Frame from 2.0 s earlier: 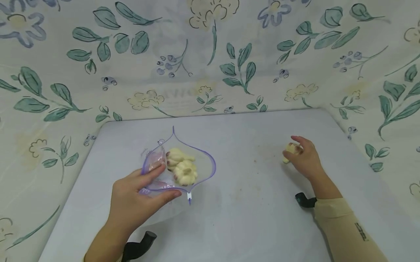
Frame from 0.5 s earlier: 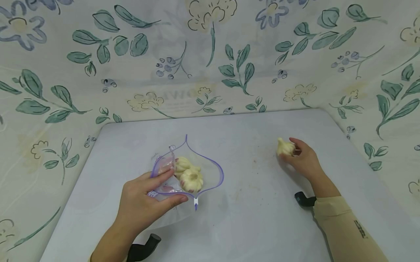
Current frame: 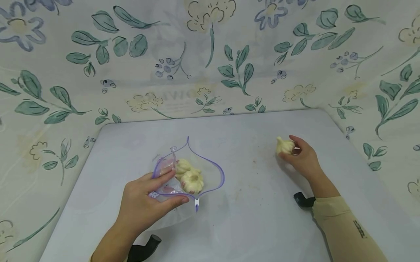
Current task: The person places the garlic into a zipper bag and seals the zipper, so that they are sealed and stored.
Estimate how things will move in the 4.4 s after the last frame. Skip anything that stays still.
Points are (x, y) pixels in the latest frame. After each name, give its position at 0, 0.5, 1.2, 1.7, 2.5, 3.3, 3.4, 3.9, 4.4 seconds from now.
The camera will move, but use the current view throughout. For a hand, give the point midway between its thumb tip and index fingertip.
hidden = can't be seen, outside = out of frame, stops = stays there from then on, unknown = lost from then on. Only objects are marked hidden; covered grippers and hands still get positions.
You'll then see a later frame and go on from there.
white garlic bulb: (285, 146) (284, 145) (284, 145) (284, 145) (282, 144) (271, 147) (269, 148) (257, 152) (245, 155)
right hand: (273, 144) (273, 144) (272, 143) (271, 144) (269, 144) (258, 146) (256, 146) (244, 151) (233, 154)

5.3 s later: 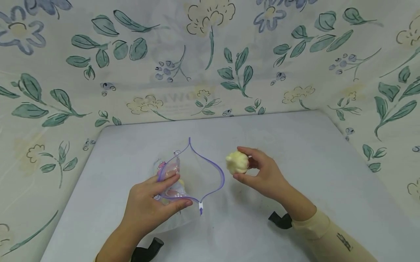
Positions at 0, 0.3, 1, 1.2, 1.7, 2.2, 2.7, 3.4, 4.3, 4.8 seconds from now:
clear printed zipper bag with purple zip: (188, 183) (188, 183) (188, 181) (189, 181) (190, 183) (190, 185) (209, 210) (208, 207) (218, 202) (224, 190)
white garlic bulb: (238, 163) (235, 164) (229, 164) (224, 168) (203, 183) (188, 183) (207, 209) hidden hidden hidden
left hand: (176, 189) (176, 189) (176, 186) (177, 186) (178, 188) (178, 189) (189, 222) (202, 237) (208, 250) (191, 216)
right hand: (225, 163) (223, 164) (217, 164) (212, 167) (203, 174) (214, 166) (216, 166) (234, 204) (260, 199) (258, 211)

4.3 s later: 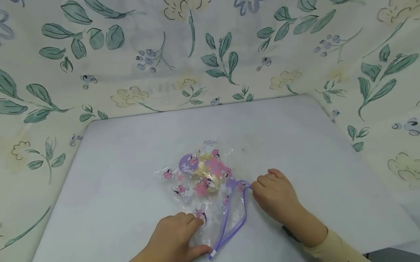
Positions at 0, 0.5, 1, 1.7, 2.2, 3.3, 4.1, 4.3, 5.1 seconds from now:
clear printed zipper bag with purple zip: (205, 191) (212, 178) (210, 176) (209, 170) (212, 168) (212, 168) (212, 168) (212, 168) (211, 163)
left hand: (196, 236) (181, 205) (177, 199) (178, 192) (175, 191) (172, 196) (172, 197) (172, 197) (176, 193)
right hand: (245, 185) (244, 197) (250, 195) (214, 195) (177, 236) (174, 223) (168, 219) (170, 224) (176, 223)

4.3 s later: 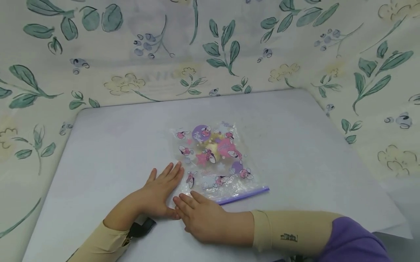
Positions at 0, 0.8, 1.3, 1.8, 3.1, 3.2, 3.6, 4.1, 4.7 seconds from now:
left hand: (173, 190) (176, 186) (176, 186) (176, 186) (180, 184) (180, 184) unknown
right hand: (171, 217) (178, 216) (177, 219) (182, 212) (189, 203) (188, 203) (190, 202) (188, 209) (191, 209)

